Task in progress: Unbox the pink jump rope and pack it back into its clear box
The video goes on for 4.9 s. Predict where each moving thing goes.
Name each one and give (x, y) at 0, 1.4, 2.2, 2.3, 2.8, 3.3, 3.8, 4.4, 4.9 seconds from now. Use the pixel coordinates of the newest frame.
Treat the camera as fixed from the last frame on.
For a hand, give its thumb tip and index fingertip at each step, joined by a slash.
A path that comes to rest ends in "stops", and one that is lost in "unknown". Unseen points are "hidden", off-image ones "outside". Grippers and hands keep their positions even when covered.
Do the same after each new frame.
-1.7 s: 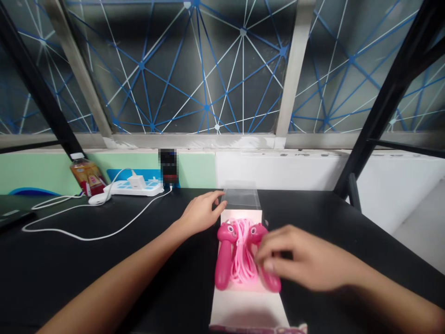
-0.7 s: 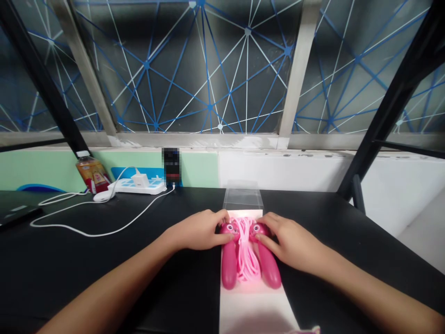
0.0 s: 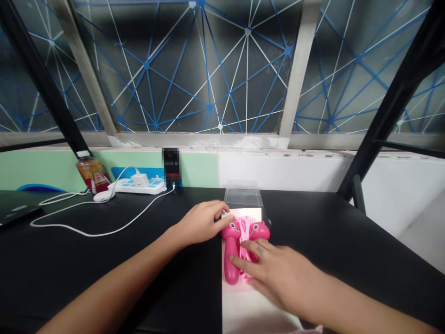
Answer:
pink jump rope: (245, 247) (242, 226) (242, 214) (241, 212) (241, 206) stops
pink and white cardboard insert: (250, 276) (243, 257) (244, 230) (243, 226) (242, 221) stops
clear plastic box: (243, 199) (242, 207) (243, 212) stops
left hand: (232, 217)/(229, 214) (221, 221)/(236, 215) (232, 225)/(236, 220) (231, 246)/(237, 218) (224, 228)/(228, 220) stops
right hand: (250, 276)/(232, 259) outside/(234, 293) (262, 238)/(256, 215) (262, 234)/(256, 214) (264, 229)/(260, 222) (265, 233)/(264, 222) (262, 233)/(260, 235) (257, 254)/(253, 238) (261, 250)/(257, 240)

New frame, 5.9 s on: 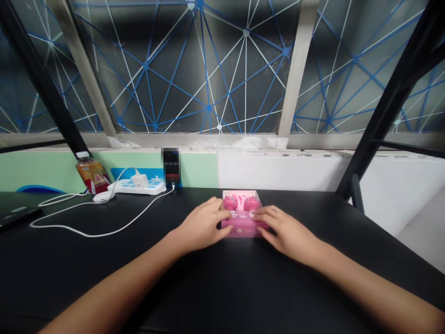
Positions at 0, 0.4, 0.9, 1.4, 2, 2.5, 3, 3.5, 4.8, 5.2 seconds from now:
pink jump rope: (241, 204) (241, 204) (241, 204) (241, 204) (241, 204) (240, 210) (241, 213) (245, 249) stops
pink and white cardboard insert: (242, 218) (242, 218) (242, 218) (242, 218) (242, 219) (242, 227) (243, 239) (248, 275) stops
clear plastic box: (242, 212) (242, 213) (242, 212) (242, 213) (242, 212) (241, 210) (243, 209) (240, 198) stops
left hand: (232, 227)/(230, 223) (227, 226)/(234, 219) (228, 227)/(235, 218) (226, 227)/(235, 221) (226, 226)/(228, 220) (227, 224)/(234, 221) (231, 215)/(235, 214) (231, 208)/(229, 198) (233, 236)/(228, 226) (231, 234)/(229, 225)
right hand: (262, 229)/(251, 223) (261, 228)/(253, 227) (263, 230)/(253, 226) (264, 230)/(253, 225) (263, 222)/(253, 221) (264, 246)/(250, 219) (263, 284)/(249, 291) outside/(260, 325) (259, 231)/(256, 225) (258, 231)/(256, 224)

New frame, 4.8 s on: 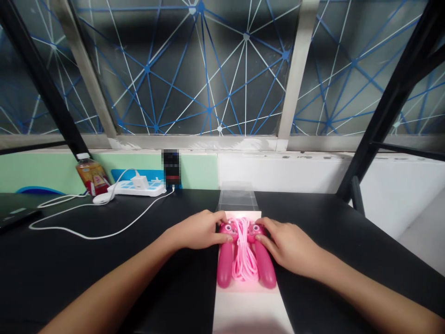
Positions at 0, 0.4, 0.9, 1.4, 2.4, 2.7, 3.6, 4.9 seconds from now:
pink jump rope: (244, 250) (244, 251) (245, 249) (245, 250) (244, 237) (244, 228) (242, 214) (241, 205)
pink and white cardboard insert: (248, 278) (248, 278) (248, 278) (248, 278) (249, 258) (247, 249) (243, 233) (243, 218)
clear plastic box: (238, 200) (238, 200) (238, 200) (240, 201) (241, 202) (244, 206) (243, 211) (242, 213)
left hand: (234, 239)/(228, 229) (231, 238)/(230, 228) (233, 236)/(238, 227) (230, 218)/(235, 206) (222, 219)/(233, 215) (224, 223)/(238, 219) (227, 222)/(234, 223) (225, 226)/(230, 221)
right hand: (259, 234)/(256, 228) (259, 235)/(256, 226) (246, 281)/(233, 257) (248, 282)/(232, 263) (248, 258)/(234, 246) (249, 253)/(238, 240) (263, 269)/(247, 245) (265, 230)/(260, 219)

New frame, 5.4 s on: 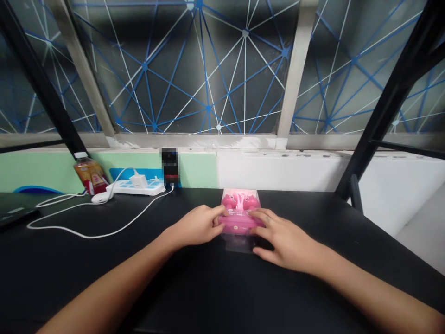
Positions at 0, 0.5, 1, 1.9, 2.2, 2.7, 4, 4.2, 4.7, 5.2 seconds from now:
pink jump rope: (241, 203) (241, 203) (241, 203) (241, 203) (241, 203) (240, 207) (249, 250) (249, 250) (244, 247) (243, 250)
pink and white cardboard insert: (241, 216) (241, 216) (241, 216) (241, 216) (242, 219) (242, 220) (250, 278) stops
clear plastic box: (241, 211) (241, 211) (242, 211) (241, 212) (242, 212) (241, 214) (242, 199) stops
left hand: (223, 225)/(227, 220) (229, 230)/(230, 223) (230, 225)/(227, 224) (226, 225)/(233, 221) (221, 226)/(234, 221) (226, 222)/(232, 222) (228, 205)/(232, 200) (227, 205)/(228, 200) (232, 231)/(228, 227) (229, 239)/(224, 229)
right hand: (258, 246)/(252, 235) (262, 227)/(252, 217) (262, 227)/(252, 223) (267, 229)/(251, 224) (263, 228)/(251, 219) (261, 228)/(252, 222) outside (265, 245)/(258, 242) (258, 232)/(258, 229) (256, 237)/(253, 230)

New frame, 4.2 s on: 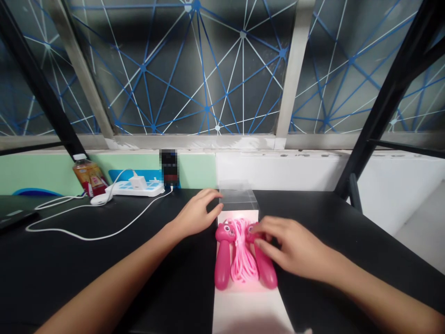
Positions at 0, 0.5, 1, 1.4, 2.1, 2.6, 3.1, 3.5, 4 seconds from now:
pink jump rope: (244, 252) (239, 250) (238, 252) (241, 252) (243, 247) (240, 242) (239, 235) (240, 228) (240, 213)
pink and white cardboard insert: (247, 278) (247, 278) (247, 278) (247, 278) (245, 271) (245, 264) (244, 255) (242, 258) (242, 237)
clear plastic box: (238, 200) (238, 200) (238, 200) (238, 200) (238, 200) (236, 200) (237, 201) (240, 208) (241, 209)
left hand: (223, 207)/(224, 203) (228, 234)/(224, 229) (225, 241)/(220, 231) (228, 241)/(223, 232) (233, 234)/(231, 222) (217, 212)/(221, 203) (220, 220)/(224, 218) (220, 222)/(232, 212) (224, 223)/(235, 220)
right hand: (259, 247)/(252, 244) (253, 234)/(254, 231) (251, 240)/(249, 232) (253, 238)/(249, 230) (245, 275)/(225, 256) (245, 272)/(227, 254) (245, 256)/(229, 242) (240, 308)/(228, 277) (244, 293)/(232, 254)

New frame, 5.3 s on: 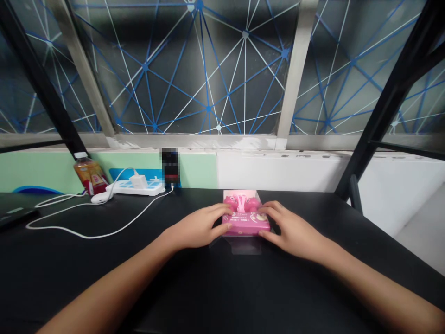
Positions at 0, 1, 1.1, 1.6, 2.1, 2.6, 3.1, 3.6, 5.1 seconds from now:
pink jump rope: (242, 204) (242, 204) (242, 204) (242, 204) (242, 204) (242, 204) (242, 204) (242, 204) (251, 249)
pink and white cardboard insert: (244, 218) (243, 218) (243, 218) (242, 218) (242, 218) (242, 218) (242, 218) (242, 218) (254, 275)
clear plastic box: (243, 212) (243, 212) (243, 213) (243, 212) (242, 213) (242, 213) (242, 212) (243, 214) (244, 200)
left hand: (231, 228)/(237, 215) (226, 229)/(229, 222) (226, 229)/(229, 221) (228, 227)/(230, 220) (231, 228)/(233, 219) (231, 229)/(236, 222) (228, 230)/(235, 222) (224, 228)/(233, 222) (229, 207)/(233, 199)
right hand: (263, 233)/(256, 214) (265, 232)/(257, 223) (264, 232)/(256, 230) (260, 240)/(255, 234) (262, 228)/(254, 226) (262, 231)/(252, 226) (260, 241)/(253, 239) (258, 242)/(250, 233) outside

